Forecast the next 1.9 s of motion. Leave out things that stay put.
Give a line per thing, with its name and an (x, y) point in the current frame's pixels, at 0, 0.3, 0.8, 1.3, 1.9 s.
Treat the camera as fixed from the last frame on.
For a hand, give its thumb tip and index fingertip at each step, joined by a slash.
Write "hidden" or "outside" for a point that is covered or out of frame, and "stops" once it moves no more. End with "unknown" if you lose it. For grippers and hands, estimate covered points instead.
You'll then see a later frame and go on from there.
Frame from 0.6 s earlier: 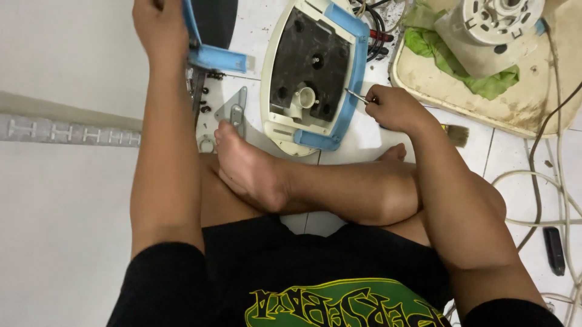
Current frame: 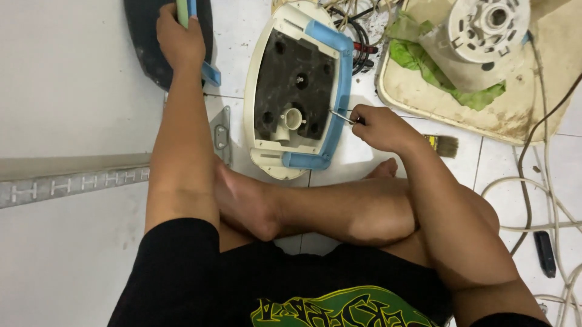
blue plastic bracket with pale green strip: (191, 18) (195, 16) (203, 40) stops
blue U-shaped plastic bracket: (344, 94) (344, 94) (344, 94) (342, 93) (359, 83)
screwdriver with metal shaft: (351, 121) (351, 118) (351, 116) (376, 91) (381, 82)
left hand: (190, 19)/(177, 7) (196, 32)/(174, 13) (216, 14)/outside (337, 140)/(343, 121) (353, 144)/(354, 113)
right hand: (360, 129)/(354, 124) (361, 126)/(356, 122) (360, 124)/(356, 119) (376, 100)/(378, 97) (379, 89)/(381, 88)

